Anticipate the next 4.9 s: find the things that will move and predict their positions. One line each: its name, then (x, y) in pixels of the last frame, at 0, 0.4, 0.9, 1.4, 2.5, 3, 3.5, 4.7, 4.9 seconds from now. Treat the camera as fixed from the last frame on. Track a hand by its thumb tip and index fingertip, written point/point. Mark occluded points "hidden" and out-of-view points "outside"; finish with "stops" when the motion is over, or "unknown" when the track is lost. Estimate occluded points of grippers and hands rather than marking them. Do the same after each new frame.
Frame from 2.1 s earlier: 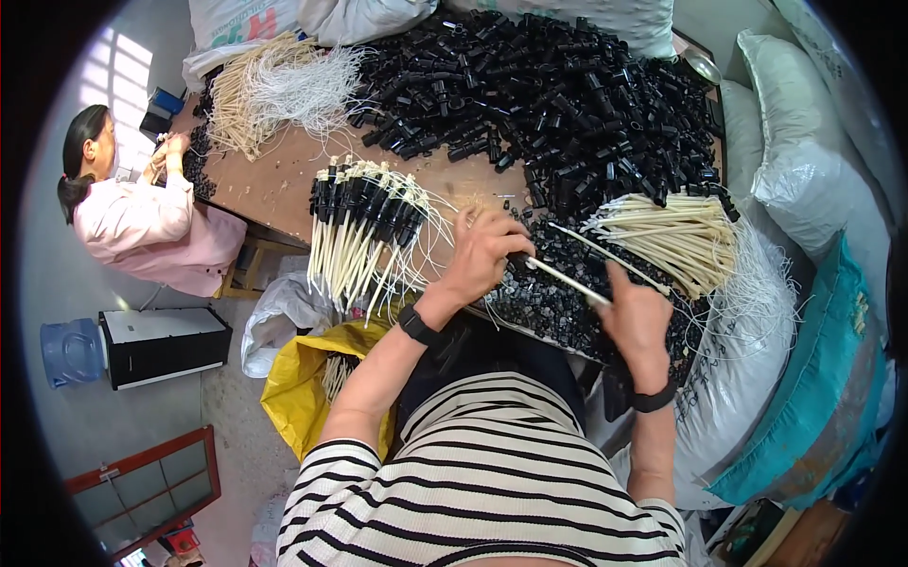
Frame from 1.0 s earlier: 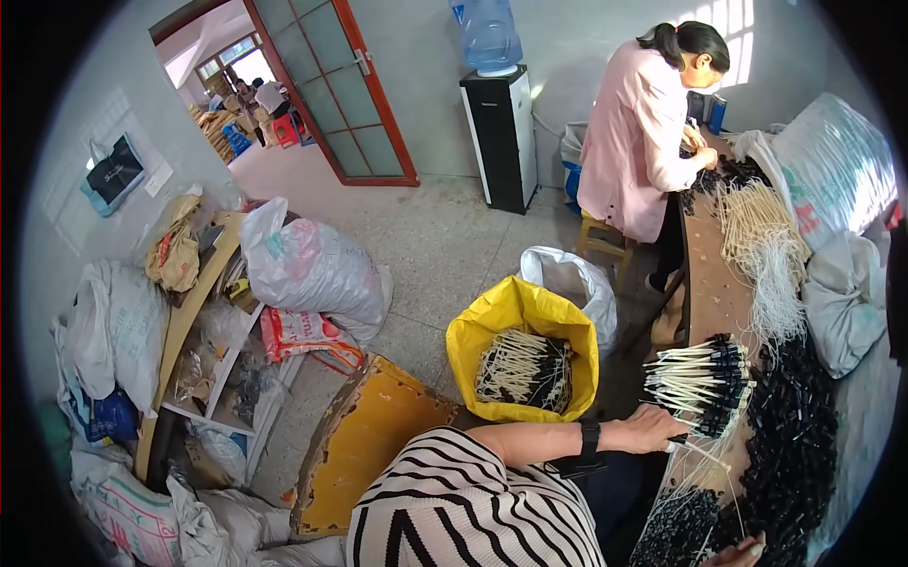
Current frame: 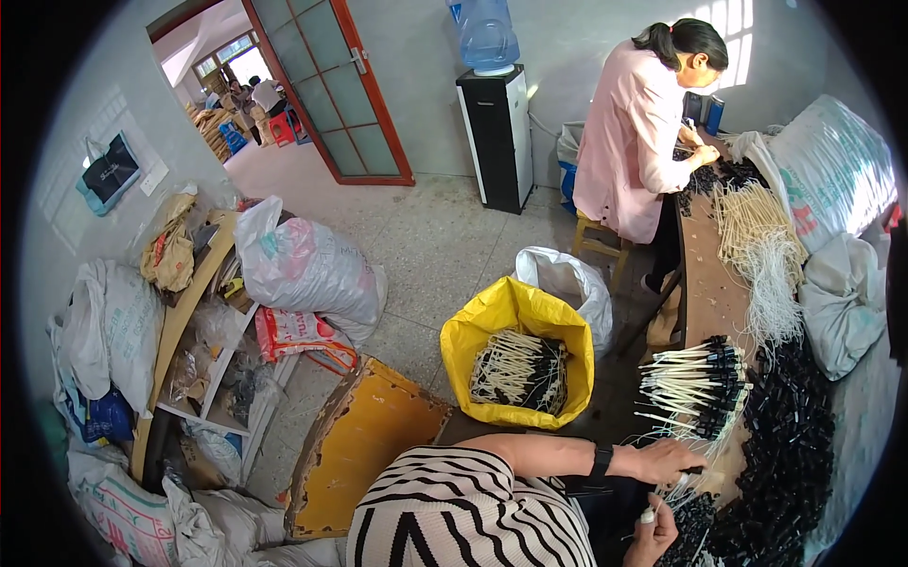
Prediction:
cream plastic tube with white cord: (681, 472) (675, 478) (669, 481) (642, 451) (657, 485) (651, 506) (639, 501) (656, 497) (658, 504)
black plastic sleeve: (691, 469) (686, 476) (679, 481) hidden (655, 526) (652, 537) (640, 536) (652, 528) (653, 532)
left hand: (675, 475)/(699, 467) (683, 488)/(687, 477) (664, 493)/(672, 480) (657, 485)/(678, 492) (659, 521)/(667, 524) (686, 450)/(697, 462) (685, 451)/(699, 457) (687, 476)/(697, 482) (680, 506)/(689, 512)
right hand: (648, 509)/(652, 493) (662, 499)/(677, 493) (665, 505)/(677, 499) (661, 530)/(669, 524) (653, 536)/(665, 529) (657, 547)/(660, 542) (649, 543)/(647, 540) (659, 536)/(655, 534) (660, 538)/(658, 535)

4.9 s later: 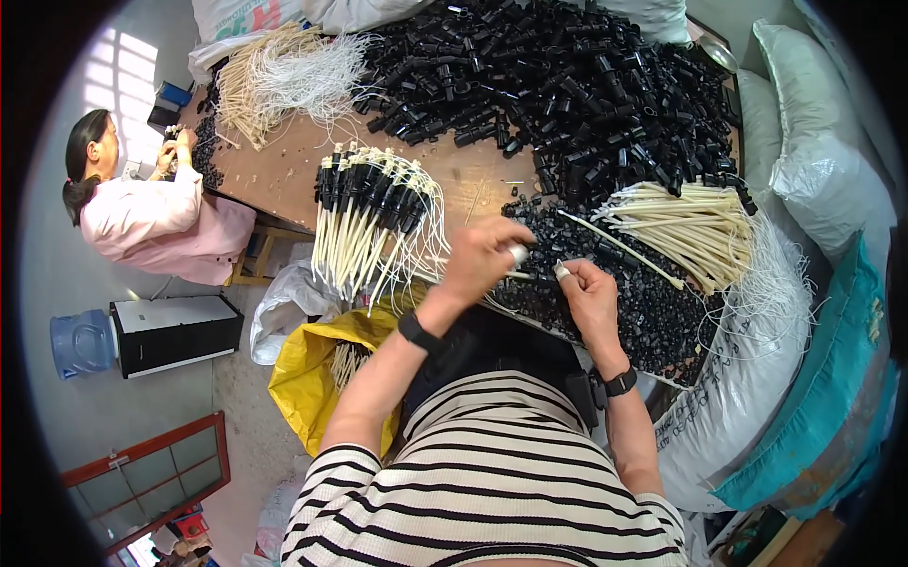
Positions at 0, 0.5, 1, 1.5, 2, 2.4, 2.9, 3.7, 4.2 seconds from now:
cream plastic tube with white cord: (508, 275) (477, 262) (474, 268) (460, 279) (460, 289) (465, 312) (465, 291) (453, 282) (512, 296)
black plastic sleeve: (548, 282) (538, 274) (522, 278) (533, 286) (532, 280) (533, 288) (526, 284) (521, 276) (556, 294)
left hand: (517, 251)/(529, 239) (533, 277)/(545, 259) (524, 280)/(533, 270) (527, 276)/(525, 270) (527, 280)/(533, 270) (532, 282)/(535, 277) (528, 282)/(529, 278) (519, 281)/(523, 271) (534, 307)/(553, 281)
right hand: (559, 273)/(555, 274) (555, 276)/(554, 268) (547, 287)/(546, 277) (548, 296)/(545, 284) (547, 296)/(545, 288) (550, 305)/(547, 297) (549, 306)/(545, 295) (544, 305)/(543, 290) (588, 281)/(578, 273)

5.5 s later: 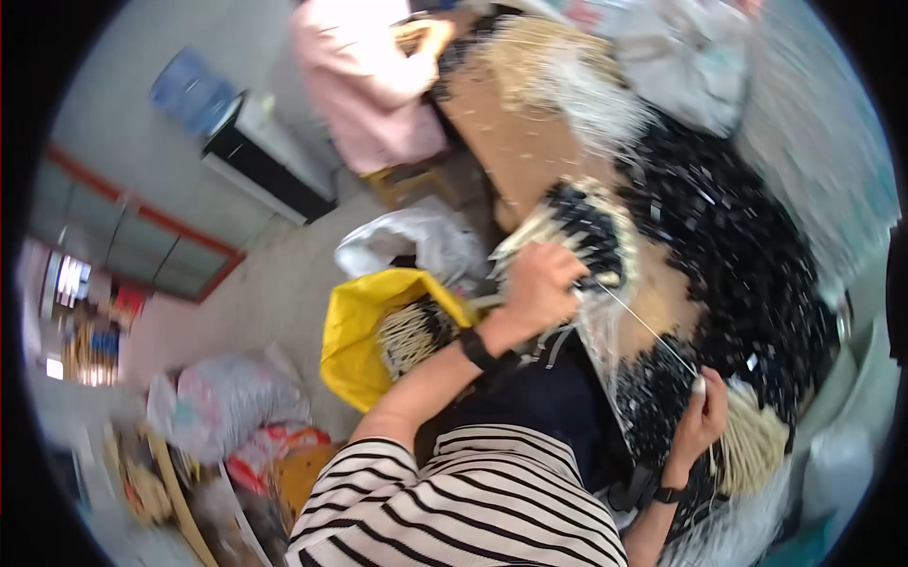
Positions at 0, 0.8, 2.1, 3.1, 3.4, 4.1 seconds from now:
cream plastic tube with white cord: hidden (697, 419) (681, 404) (657, 406) (626, 343) (631, 375)
black plastic sleeve: hidden (692, 338) (655, 343) (643, 377) (638, 342) (648, 387)
left hand: (580, 290)/(585, 277) (687, 329)/(704, 334) (648, 353)/(672, 352) (639, 375)/(665, 384) (640, 362)/(649, 349) (630, 385)/(654, 381)
right hand: (689, 384)/(691, 380) (707, 460)/(710, 456) (680, 453)/(685, 443) (662, 445)/(669, 433) (702, 450)/(696, 454) (660, 417)/(664, 411)

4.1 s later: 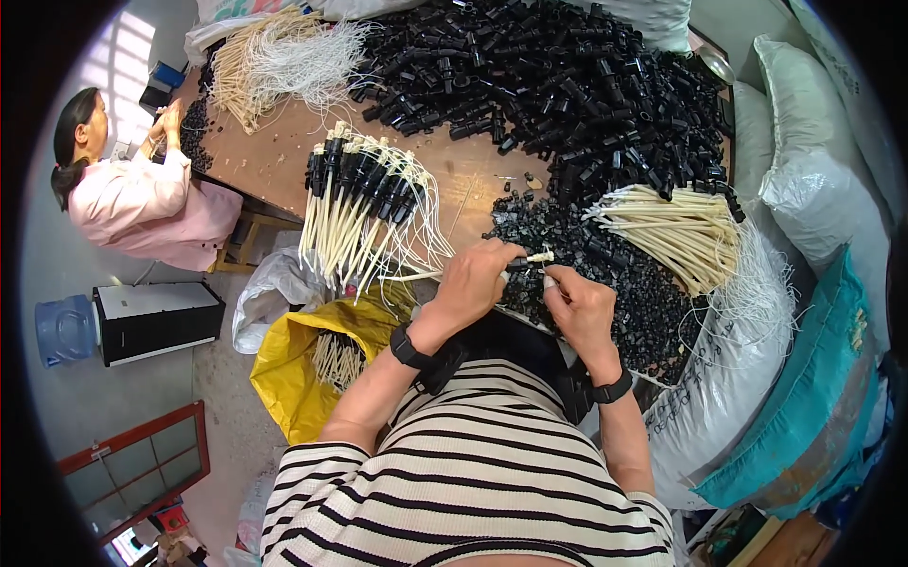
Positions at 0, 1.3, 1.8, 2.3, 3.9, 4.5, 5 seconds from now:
cream plastic tube with white cord: (482, 268) (492, 301) (487, 295) (488, 287) (501, 279) (452, 273) (306, 207)
black plastic sleeve: (516, 261) (536, 297) (535, 293) (532, 288) (535, 283) (523, 272) (310, 168)
left hand: (496, 274)/(518, 252) (445, 250)/(451, 238) (463, 244)/(472, 225) (468, 231)/(476, 216) (525, 293)/(550, 259) (501, 279)/(519, 261) (308, 178)/(304, 162)
right hand: (549, 280)/(548, 272) (551, 289)/(549, 280) (553, 283)/(551, 282) (552, 281)/(550, 278) (570, 281)/(561, 268) (528, 284)/(539, 271) (492, 286)/(490, 271)

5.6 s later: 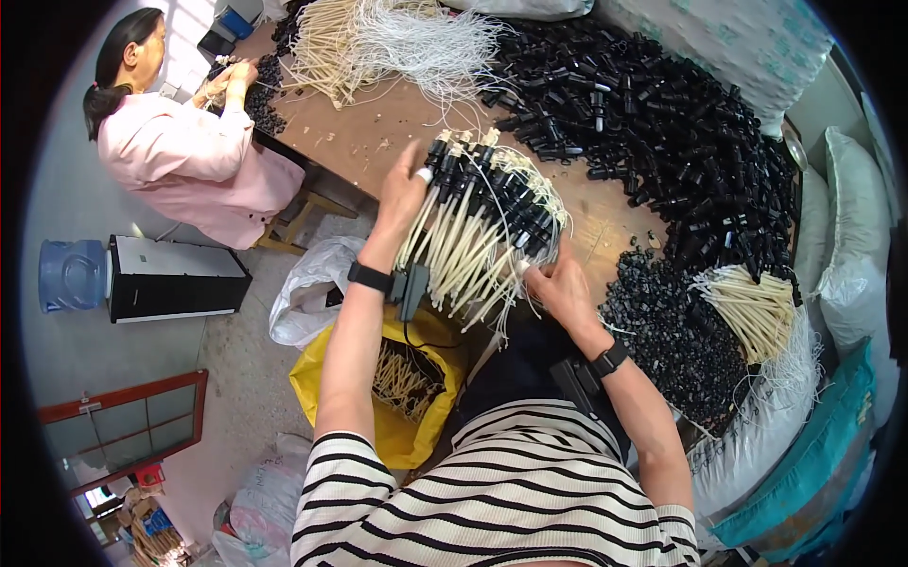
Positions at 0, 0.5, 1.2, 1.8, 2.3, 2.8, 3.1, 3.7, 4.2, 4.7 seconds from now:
bundle of cream tubes with black sleeves: (478, 217) (445, 198) stops
left hand: (421, 170)/(416, 140) (398, 153)/(397, 125) (547, 260)/(549, 252) (513, 280)/(530, 257) (530, 290)/(542, 266) (528, 289)/(542, 261) (547, 288)/(561, 259) (567, 183)/(578, 143) (589, 235)/(607, 217) (565, 254)/(581, 229)
right hand: (524, 267)/(570, 233) (496, 229)/(512, 201) (615, 324)/(616, 316) (602, 292)/(607, 293) (589, 239)/(578, 235) (594, 281)/(586, 278) (673, 286)/(665, 278) (753, 257)/(749, 237) (717, 357)/(722, 347) (732, 342)/(738, 331)

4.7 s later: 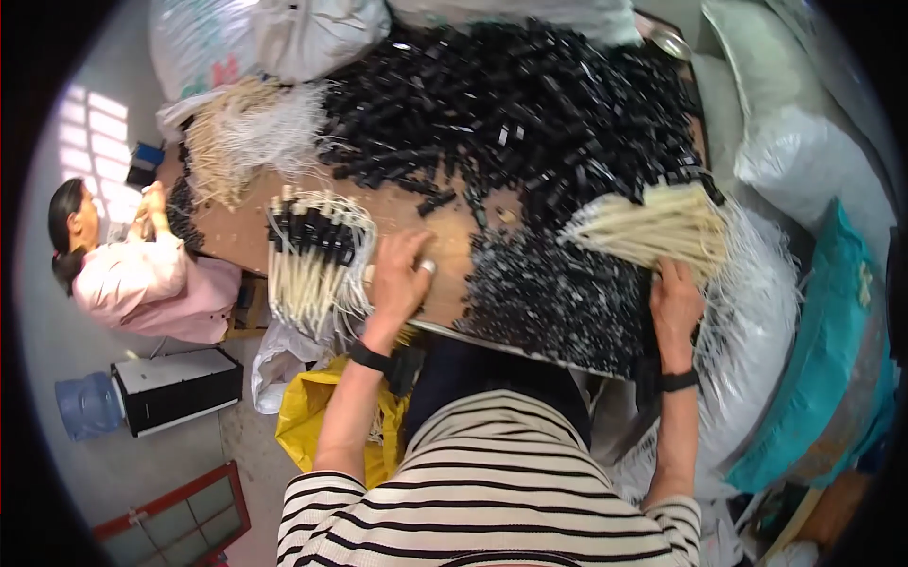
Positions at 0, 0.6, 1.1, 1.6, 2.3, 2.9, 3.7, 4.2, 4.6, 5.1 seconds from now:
cream plastic tube with white cord: hidden (544, 252) (527, 249) (509, 306) (449, 283) (497, 295) (463, 318) (485, 340) (477, 332) (456, 325)
black plastic sleeve: hidden hidden (449, 258) (480, 294) (453, 276) (509, 287) (516, 316) (521, 330) (519, 323) (510, 308)
left hand: (427, 264)/(430, 236) (425, 281)/(437, 257) (460, 266)/(464, 235) (472, 287)/(483, 282) (462, 283)/(468, 275) (513, 305)/(519, 290) (510, 318)/(529, 289) (454, 303)/(455, 283) (441, 304)/(448, 291) (509, 298)/(512, 279)
right hand: (659, 278)/(661, 264) (584, 282)/(576, 267) (547, 279)/(538, 270) (533, 312)/(529, 281) (687, 262)/(659, 252) (535, 311)/(537, 295) (529, 313)/(530, 304) (539, 316)/(533, 311) (534, 311)/(531, 311) (519, 308)/(513, 305)

